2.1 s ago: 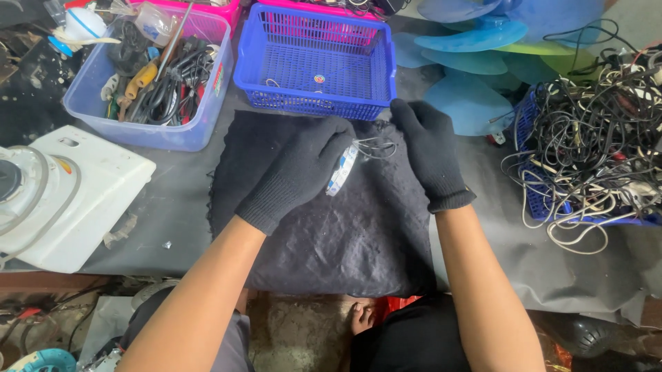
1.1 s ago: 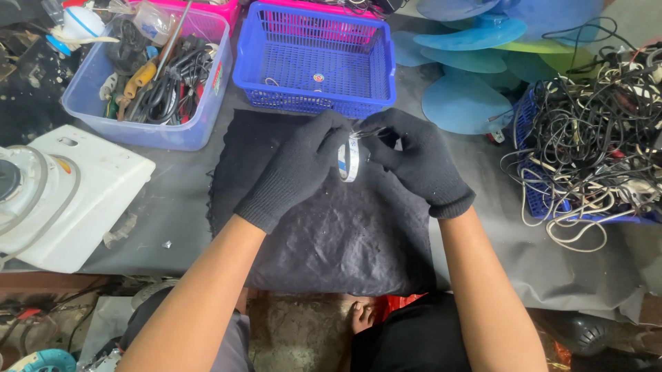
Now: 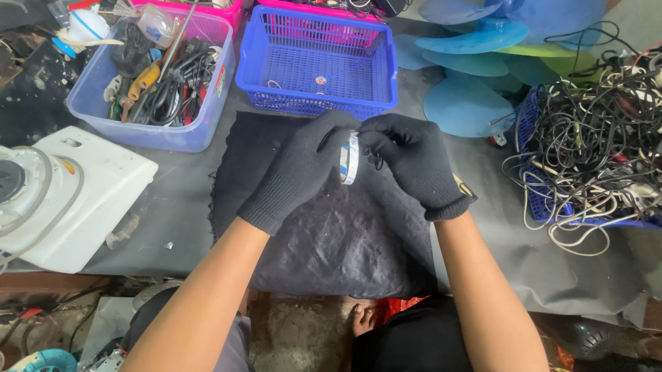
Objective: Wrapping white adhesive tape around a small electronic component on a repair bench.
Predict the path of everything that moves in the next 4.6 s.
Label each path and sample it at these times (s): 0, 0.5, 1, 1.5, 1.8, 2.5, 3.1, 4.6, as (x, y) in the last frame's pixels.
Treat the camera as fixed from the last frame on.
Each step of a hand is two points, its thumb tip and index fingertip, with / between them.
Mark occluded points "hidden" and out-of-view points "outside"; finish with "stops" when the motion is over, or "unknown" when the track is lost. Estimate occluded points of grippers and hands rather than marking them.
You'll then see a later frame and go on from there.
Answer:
white adhesive tape roll: (349, 160) (351, 164) (342, 169) (348, 166) (367, 118) (361, 105) (352, 122) (365, 119)
small coiled bundle of thin cable: (364, 141) (360, 138) (370, 145) (374, 156) (368, 151) (355, 144) (345, 127) (370, 147)
left hand: (349, 126)/(353, 132) (346, 132)/(351, 133) (359, 135)/(357, 131) (362, 146)/(357, 145) (353, 147)/(349, 142) (345, 131)/(334, 118) (329, 126)/(323, 132) (346, 139)/(349, 143)
right hand: (360, 134)/(360, 136) (353, 132)/(355, 133) (367, 118)/(350, 144) (352, 155)/(357, 153) (359, 121)/(358, 128) (356, 124)/(359, 124) (348, 133)/(358, 143) (366, 118)/(357, 116)

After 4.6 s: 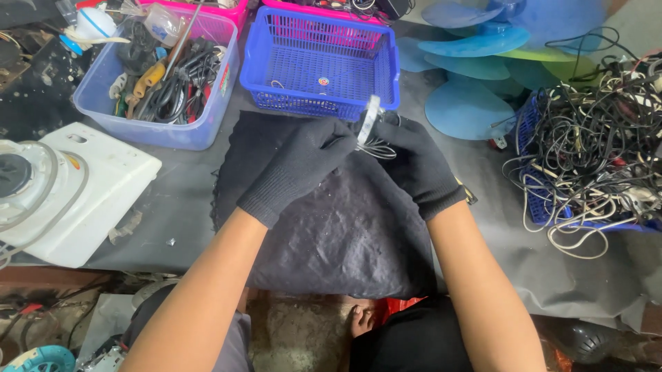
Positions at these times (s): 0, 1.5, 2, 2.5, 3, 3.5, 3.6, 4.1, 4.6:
white adhesive tape roll: (368, 120) (340, 131) (327, 129) (333, 131) (342, 133) (328, 155) (337, 161) (340, 159) (344, 162)
small coiled bundle of thin cable: (372, 148) hidden (337, 104) (338, 108) (357, 118) (351, 124) (355, 130) stops
left hand: (349, 140)/(352, 144) (328, 133)/(322, 145) (312, 106)/(311, 116) (312, 103)/(318, 123) (332, 115)/(335, 129) (333, 124)/(335, 141) (328, 121)/(331, 135) (338, 139)/(333, 145) (351, 136)/(351, 129)
right hand: (369, 118)/(360, 116) (344, 147)/(354, 154) (321, 142)/(314, 164) (330, 142)/(327, 160) (343, 140)/(332, 148) (361, 114)/(398, 85) (348, 147)/(365, 102) (350, 149)/(354, 137) (357, 139)/(358, 132)

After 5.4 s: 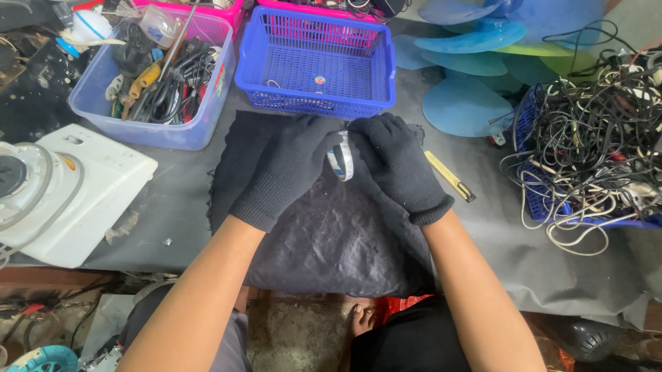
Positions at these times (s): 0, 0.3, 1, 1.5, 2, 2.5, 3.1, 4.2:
white adhesive tape roll: (340, 159) (334, 166) (340, 163) (351, 166) (358, 164) (356, 162) (345, 158) (337, 154)
small coiled bundle of thin cable: (344, 132) (341, 134) (359, 135) (369, 133) (379, 146) (379, 144) (365, 133) (349, 121)
yellow utility knife: (447, 174) (447, 174) (447, 174) (447, 174) (444, 166) (437, 166) (437, 147) (395, 125)
left hand: (342, 135)/(339, 132) (346, 136)/(336, 135) (355, 133)/(335, 133) (352, 127)/(356, 127) (359, 132)/(363, 134) (355, 134)/(357, 135) (346, 130)/(350, 140) (328, 125)/(336, 120)
right hand: (353, 137)/(349, 127) (344, 142)/(345, 131) (331, 152)/(345, 129) (353, 142)/(352, 150) (427, 158)/(433, 145) (431, 169)/(440, 161) (443, 135)/(440, 133) (390, 114)/(386, 125)

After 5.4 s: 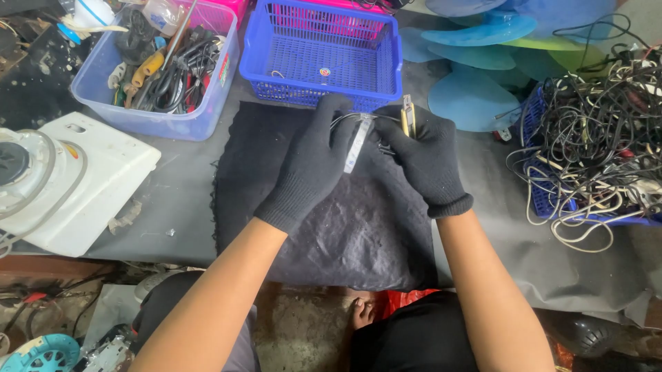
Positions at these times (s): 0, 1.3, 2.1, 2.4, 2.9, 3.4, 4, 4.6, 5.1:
white adhesive tape roll: (356, 147) (352, 146) (344, 144) (338, 141) (335, 141) (335, 142) (337, 143) (343, 145) (343, 146)
small coiled bundle of thin cable: (364, 119) (362, 121) (362, 130) (356, 129) (351, 132) (351, 131) (351, 119) (357, 136) (361, 134)
yellow utility knife: (409, 124) (400, 125) (414, 121) (413, 124) (386, 131) (368, 146) (381, 139) (372, 146) (391, 150)
left hand: (350, 119)/(348, 105) (345, 120)/(347, 124) (340, 118)/(340, 123) (333, 118)/(333, 122) (328, 118)/(329, 126) (328, 119)/(330, 126) (327, 113)/(334, 119) (337, 123)/(341, 125) (338, 124)/(340, 127)
right hand: (368, 118)/(377, 120) (364, 128)/(374, 106) (408, 109)/(389, 102) (412, 108)/(397, 114) (377, 128)/(374, 117) (369, 154)/(370, 140) (381, 150)/(383, 135) (373, 150)/(369, 141) (388, 155)/(387, 145)

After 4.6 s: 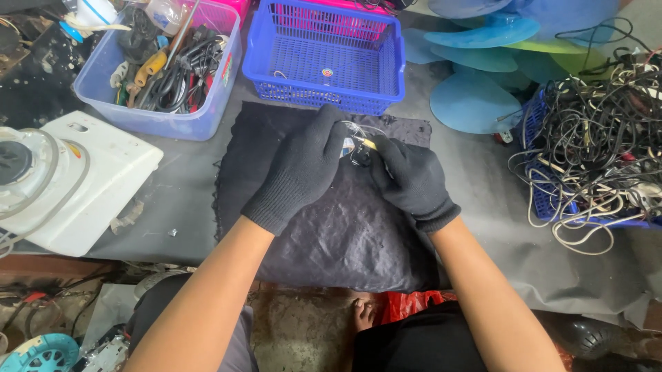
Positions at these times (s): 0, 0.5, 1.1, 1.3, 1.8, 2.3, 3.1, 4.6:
white adhesive tape roll: (345, 147) (346, 148) (379, 158) (382, 158) (379, 154) (360, 146) (357, 156) (357, 156)
small coiled bundle of thin cable: (360, 137) (364, 136) (403, 147) (406, 147) (405, 136) (420, 129) (367, 124) (369, 132)
yellow utility knife: (375, 148) (393, 152) (447, 155) (449, 157) (456, 163) stops
left hand: (341, 124)/(344, 126) (341, 125)/(343, 128) (380, 131)/(382, 135) (382, 134)/(384, 137) (389, 144)/(391, 124) (366, 168)/(373, 141) (361, 128)/(364, 114) (351, 141)/(351, 134)
right hand: (376, 151)/(372, 143) (391, 157)/(390, 146) (441, 158)/(450, 144) (449, 127)/(449, 118) (408, 132)/(407, 135) (427, 127)/(425, 134) (370, 128)/(370, 126) (357, 132)/(358, 111)

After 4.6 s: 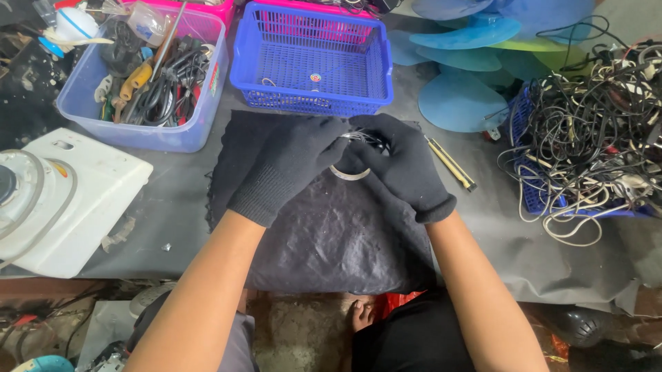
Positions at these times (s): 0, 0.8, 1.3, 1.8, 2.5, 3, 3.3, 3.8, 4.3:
small coiled bundle of thin cable: (361, 138) (342, 147) (301, 118) (267, 56) hidden hidden hidden hidden hidden
left hand: (343, 147)/(343, 140) (346, 151)/(331, 152) (311, 121)/(308, 117) (271, 105)/(241, 54) (266, 117)/(252, 66) (254, 89)/(263, 68) (273, 121)/(261, 79) (268, 108)/(271, 70) (282, 118)/(273, 72)
right hand: (350, 139)/(349, 118) (344, 142)/(340, 137) (314, 121)/(316, 116) (283, 59)/(285, 61) (262, 67)/(271, 82) (243, 65)/(253, 76) (245, 60)/(271, 88) (262, 78)/(286, 99) (265, 72)/(297, 104)

